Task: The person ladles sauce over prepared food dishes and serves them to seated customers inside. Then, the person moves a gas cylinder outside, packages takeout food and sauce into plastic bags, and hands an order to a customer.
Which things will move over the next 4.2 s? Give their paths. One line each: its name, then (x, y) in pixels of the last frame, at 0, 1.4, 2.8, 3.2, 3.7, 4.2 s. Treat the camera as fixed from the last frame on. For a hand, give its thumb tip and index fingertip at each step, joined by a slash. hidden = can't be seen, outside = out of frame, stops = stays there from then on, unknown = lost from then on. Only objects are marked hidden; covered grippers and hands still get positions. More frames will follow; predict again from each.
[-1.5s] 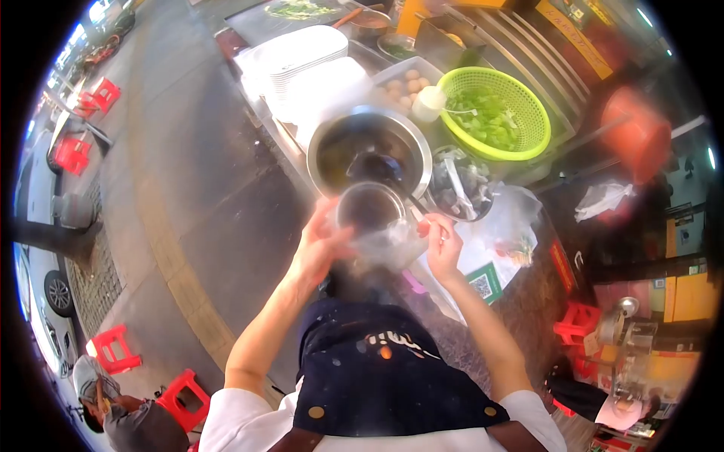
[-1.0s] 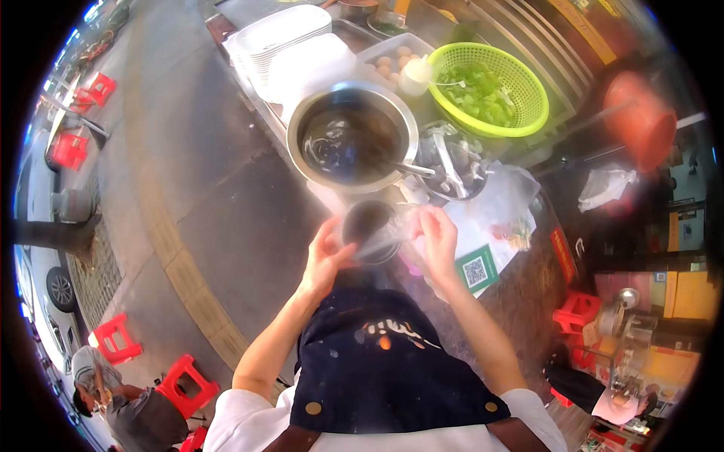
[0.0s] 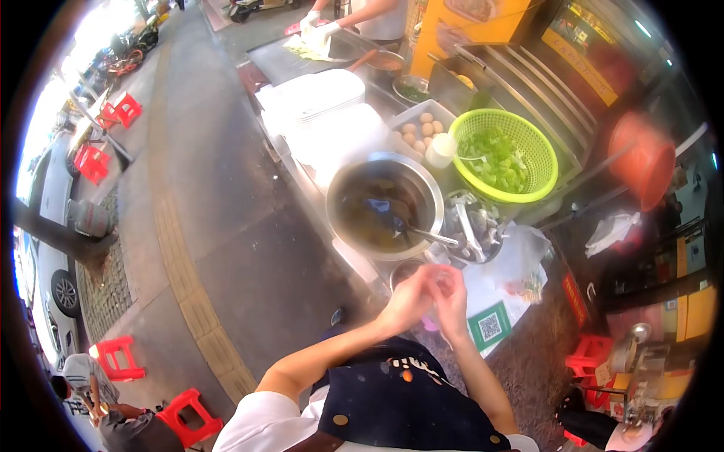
small clear sauce bag: (434, 282) (396, 225) (292, 135) (242, 118) (250, 101) (260, 141)
clear takeout container: hidden hidden (347, 118) (298, 102) (306, 97) (306, 97)
left hand: (435, 294)/(438, 274) (389, 234)/(391, 234) (271, 137)/(271, 147) (231, 119)/(231, 126) (245, 106)/(243, 111) (255, 147)/(257, 153)
right hand: (435, 279)/(440, 269) (411, 209)/(403, 215) (323, 60)/(323, 67) (261, 94)/(263, 92) (238, 100)/(243, 108) (247, 150)/(251, 158)

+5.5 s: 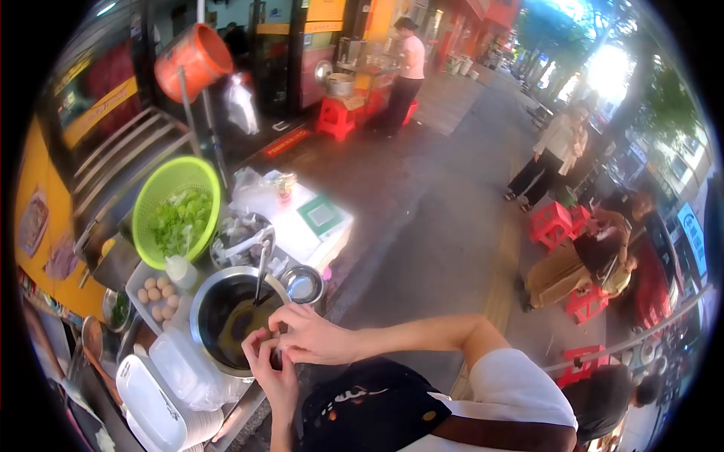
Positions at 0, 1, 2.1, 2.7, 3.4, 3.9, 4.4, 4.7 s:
small clear sauce bag: (276, 354) (302, 230) (242, 219) hidden hidden hidden hidden hidden
clear takeout container: (156, 432) (156, 432) (156, 432) (156, 432) (156, 445) (133, 403) (159, 337) (158, 334)
oil squeeze bottle: (182, 272) (182, 272) (182, 272) (182, 272) (180, 275) (126, 283) (119, 252) (144, 284)
left hand: (286, 349)/(282, 344) (306, 236)/(303, 234) (267, 269)/(258, 262) outside outside outside/(139, 445) (161, 390)/(146, 380) (162, 389)/(147, 378)
right hand: (289, 355)/(283, 346) (307, 229)/(303, 223) (243, 211)/(241, 208) (242, 221)/(234, 215) (184, 291)/(179, 265) (138, 299)/(112, 270) (128, 282)/(108, 291) (157, 298)/(128, 274)

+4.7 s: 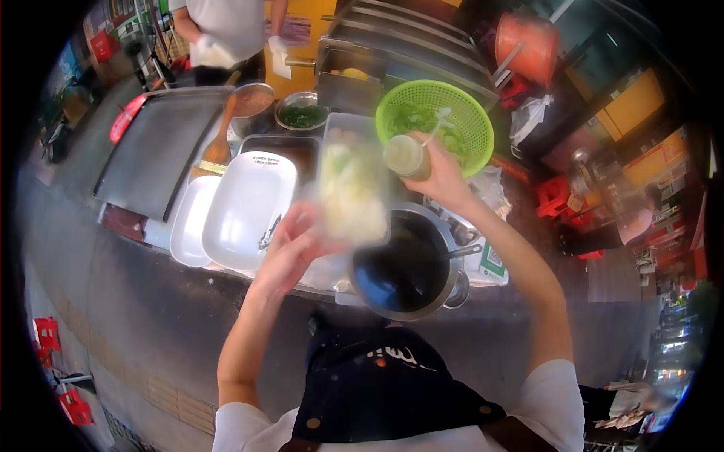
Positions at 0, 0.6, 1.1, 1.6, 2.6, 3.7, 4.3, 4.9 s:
clear takeout container: (353, 192) (455, 221) (484, 266) (481, 277) (497, 246) (496, 275) (494, 256) (478, 261)
oil squeeze bottle: (408, 158) (418, 176) (423, 185) stops
clear container lid: hidden hidden hidden hidden (509, 232) (495, 273) (492, 255) (477, 260)
left hand: (320, 242)/(318, 217) (492, 259)/(487, 238) (525, 255)/(514, 244) (519, 266)/(507, 257) (523, 241)/(530, 232) (515, 264)/(513, 264) (510, 246)/(511, 253) (506, 254)/(500, 254)
right hand: (406, 181)/(412, 136) (512, 183)/(495, 189) (506, 201)/(503, 202) (498, 214)/(497, 212) (552, 217)/(550, 213) (532, 244)/(527, 253) (527, 196)/(526, 196) (535, 130)/(537, 133)

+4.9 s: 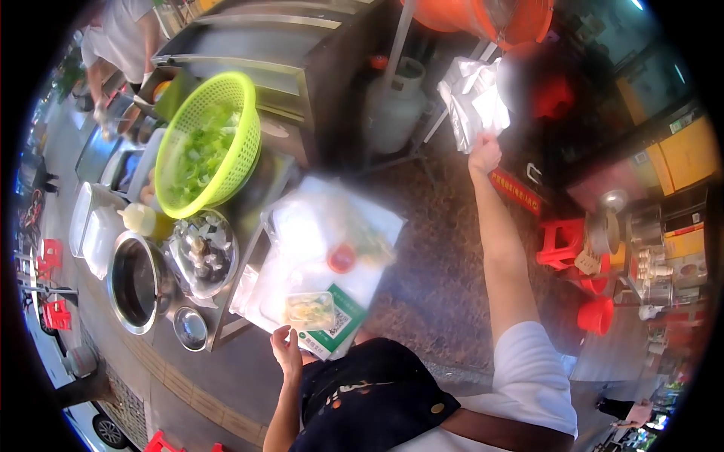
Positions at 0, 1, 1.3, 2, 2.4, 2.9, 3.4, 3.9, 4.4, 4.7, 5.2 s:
clear takeout container: (310, 311) (310, 311) (310, 311) (310, 311) (310, 311) (310, 311) (310, 311) (310, 311) (338, 327) (317, 326) (311, 303)
clear container lid: (310, 308) (310, 308) (310, 308) (310, 308) (310, 308) (310, 308) (310, 308) (310, 308) (334, 327) (314, 325) (305, 304)
translucent plastic carrier bag: (480, 119) (488, 151) (490, 144) (421, 290) (320, 322) (261, 332) (259, 351) (296, 340) (272, 321) (280, 330) (293, 305)
left hand: (294, 331)/(288, 328) (477, 146)/(475, 144) (477, 154)/(473, 154) (395, 298)/(401, 276) (246, 299)/(288, 281) (247, 333)/(254, 336) (256, 336)/(257, 348) (274, 337)/(273, 334) (253, 315)/(259, 324) (255, 310)/(263, 325) (281, 326)/(289, 332)
right hand: (478, 133)/(484, 140) (503, 138)/(511, 150) (497, 155)/(499, 154) (447, 290)/(428, 240) (354, 312)/(339, 284) (273, 322)/(268, 303) (262, 348)/(265, 345) (326, 323)/(327, 327) (337, 324)/(343, 320) (316, 319)/(317, 318) (322, 317)/(338, 302)

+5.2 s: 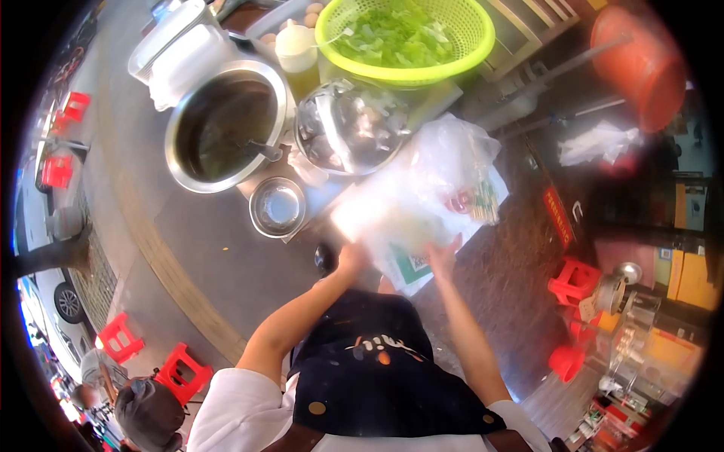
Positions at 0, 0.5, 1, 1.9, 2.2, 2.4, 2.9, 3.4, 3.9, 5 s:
clear takeout container: (396, 229) (415, 213) (419, 233) (419, 233) (419, 233) (419, 233) (418, 233) (417, 395) outside outside
clear container lid: (396, 227) (412, 211) (420, 218) (437, 231) (437, 231) (437, 231) (425, 232) (422, 407) outside outside
translucent plastic carrier bag: (394, 224) (419, 207) (403, 223) (444, 232) (445, 232) (441, 234) (419, 234) (439, 408) outside outside
wrapped disposable chopsticks: hidden hidden hidden (491, 202) (491, 204) (487, 239) hidden hidden hidden hidden
left hand: (364, 241)/(365, 250) (386, 238)/(379, 239) (396, 238)/(398, 233) (400, 236)/(398, 206) (402, 228)/(398, 201) (400, 225)/(393, 198) (388, 238)/(387, 207) (466, 409)/(457, 408) outside outside
right hand: (431, 247)/(447, 238) (473, 212)/(472, 195) (323, 148)/(319, 143) (492, 213)/(493, 212) (491, 219)/(493, 219) (487, 257)/(487, 255) (458, 245)/(457, 240) (442, 418)/(455, 405) outside outside

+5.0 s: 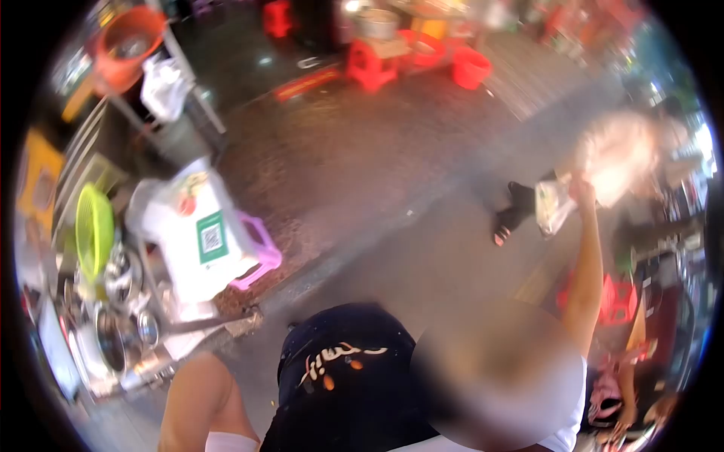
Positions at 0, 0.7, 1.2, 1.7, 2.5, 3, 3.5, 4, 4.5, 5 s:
translucent plastic carrier bag: hidden hidden hidden hidden hidden (162, 91) (162, 90) (160, 92) (157, 133) (148, 201)
right hand: (574, 175)/(572, 177) (151, 253)/(149, 249) (122, 280)/(122, 280) (166, 171)/(169, 170) (151, 118)/(162, 102) (162, 90)/(166, 89) (160, 80)/(161, 82) (168, 81)/(170, 74) (152, 137)/(154, 140) (133, 193)/(143, 196)

